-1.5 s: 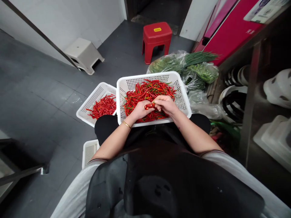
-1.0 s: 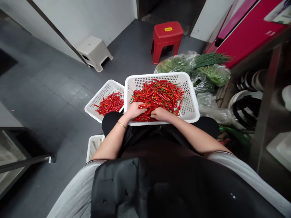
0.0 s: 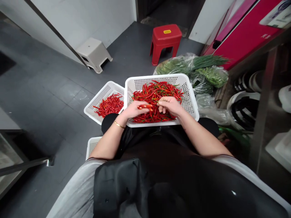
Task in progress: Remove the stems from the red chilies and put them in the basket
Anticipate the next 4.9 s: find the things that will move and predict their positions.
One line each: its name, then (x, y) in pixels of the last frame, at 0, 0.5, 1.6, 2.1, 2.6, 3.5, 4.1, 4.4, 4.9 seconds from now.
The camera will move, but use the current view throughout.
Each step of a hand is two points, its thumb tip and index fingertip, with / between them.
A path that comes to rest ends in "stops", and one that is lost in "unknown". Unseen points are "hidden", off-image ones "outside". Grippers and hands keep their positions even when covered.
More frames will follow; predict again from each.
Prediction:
bunch of red chilies: (145, 107) (120, 96) hidden hidden hidden hidden hidden hidden hidden
bunch of red chilies: hidden hidden (147, 110) (132, 102) (151, 124) (143, 100) (155, 122) (141, 111) (155, 116)
left hand: (148, 110)/(147, 107) (127, 97)/(126, 94) (147, 112)/(150, 110) (136, 102)/(138, 104) (147, 124)/(149, 126) (150, 99)/(149, 95) (159, 124)/(159, 126) (147, 108)/(146, 113) (158, 115)/(159, 116)
right hand: (158, 103)/(158, 106) (153, 107)/(155, 110) (153, 114)/(158, 117) (145, 118)/(143, 115) (151, 125)/(154, 128) (161, 103)/(162, 107) (157, 113)/(161, 120) (159, 109)/(160, 106) (162, 112)/(163, 118)

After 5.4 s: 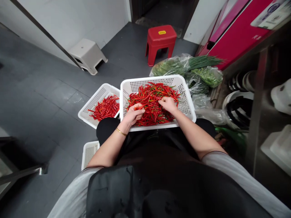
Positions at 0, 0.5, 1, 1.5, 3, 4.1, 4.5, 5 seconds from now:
bunch of red chilies: (138, 110) (136, 112) (148, 120) (140, 120) (138, 114) (145, 109) (146, 119) (149, 123)
left hand: (145, 110)/(141, 110) (144, 108)/(141, 113) (155, 123)/(152, 125) (145, 122)/(144, 119) (146, 112)/(141, 113) (152, 111)/(149, 108) (154, 119)/(148, 122) (156, 125)/(154, 127)
right hand: (158, 101)/(159, 105) (152, 112)/(149, 110) (157, 117)/(158, 124) (151, 115)/(151, 108) (153, 100)/(154, 100) (161, 106)/(161, 106) (150, 123)/(154, 128) (153, 118)/(156, 126)

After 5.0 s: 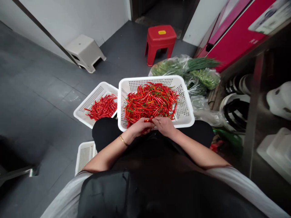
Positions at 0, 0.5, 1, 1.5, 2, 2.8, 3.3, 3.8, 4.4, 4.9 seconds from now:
bunch of red chilies: (148, 124) (141, 105) (154, 118) (146, 112) (150, 110) (139, 108) (154, 138) (155, 137) (153, 130) (138, 115)
left hand: (155, 126)/(153, 128) (147, 109)/(147, 107) (159, 122)/(158, 119) (154, 115)/(148, 115) (152, 115)/(152, 113) (145, 111)/(147, 107) (149, 140)/(150, 141) (152, 141)/(151, 142) (156, 134)/(153, 133) (150, 118)/(143, 116)
right hand: (152, 119)/(154, 126) (159, 102)/(159, 102) (159, 116)/(160, 118) (161, 104)/(165, 103) (163, 112)/(165, 116) (164, 103)/(165, 103) (172, 105)/(173, 107) (175, 123)/(173, 123) (165, 119)/(164, 120) (159, 113)/(162, 112)

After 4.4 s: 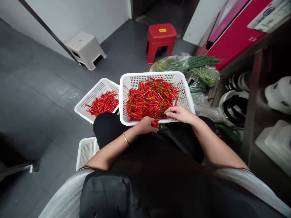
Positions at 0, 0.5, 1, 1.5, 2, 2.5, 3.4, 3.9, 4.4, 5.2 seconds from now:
bunch of red chilies: (155, 124) (140, 108) (145, 114) (116, 116) (122, 123) (148, 120) (135, 99) (145, 107) (145, 99) (138, 96)
left hand: (157, 128)/(155, 126) (152, 110)/(145, 110) (155, 112)/(151, 114) (128, 115)/(122, 115) (135, 128)/(129, 126) (158, 125)/(151, 125) (144, 102)/(141, 101) (154, 107)/(147, 109) (150, 107)/(144, 105) (144, 98)/(139, 98)
right hand: (166, 113)/(165, 114) (160, 107)/(163, 107) (151, 112)/(154, 117) (155, 129)/(155, 131) (158, 136)/(156, 136) (153, 114)/(154, 118) (148, 95)/(149, 97) (149, 100)/(152, 104) (149, 94)/(152, 99) (151, 93)/(152, 94)

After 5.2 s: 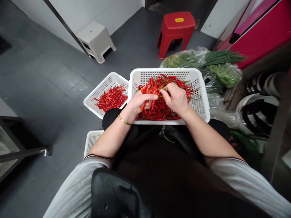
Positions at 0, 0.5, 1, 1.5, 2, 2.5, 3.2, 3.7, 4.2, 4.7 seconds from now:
bunch of red chilies: (149, 93) (129, 99) (137, 100) hidden hidden hidden hidden hidden hidden hidden
bunch of red chilies: hidden hidden hidden hidden (153, 95) (134, 94) (142, 108) (119, 100) (137, 94) (137, 98)
left hand: (156, 96)/(151, 96) (139, 102)/(136, 100) (143, 103)/(141, 103) (111, 94)/(106, 90) (160, 100)/(156, 102) (142, 95)/(140, 98) (148, 112)/(147, 117) (131, 99)/(130, 102) (143, 92)/(143, 95) (147, 101)/(146, 99)
right hand: (163, 92)/(164, 92) (142, 107)/(144, 108) (150, 89)/(151, 94) (143, 103)/(144, 103) (156, 90)/(156, 91) (144, 105)/(144, 105) (148, 100)/(151, 107) (136, 112)/(136, 113) (147, 98)/(148, 98) (147, 100)/(147, 101)

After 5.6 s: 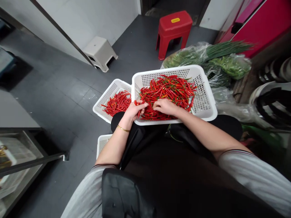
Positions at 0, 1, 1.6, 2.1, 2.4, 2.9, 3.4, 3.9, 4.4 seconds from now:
bunch of red chilies: (138, 105) (147, 105) (149, 104) (151, 108) (150, 113) (145, 109) hidden hidden hidden
red chili: hidden hidden hidden hidden hidden hidden hidden (153, 102) (144, 99)
left hand: (150, 105)/(146, 106) (157, 98)/(151, 102) (154, 107)/(152, 105) (157, 98)/(154, 104) (161, 106)/(153, 111) (153, 100)/(147, 108) unknown
right hand: (153, 109)/(153, 110) (153, 110)/(154, 114) (160, 107)/(160, 108) (158, 106)/(161, 110) (160, 115)/(162, 116) (154, 110)/(157, 114) (157, 113)/(157, 104) (157, 104)/(156, 104) (156, 108)/(159, 109)

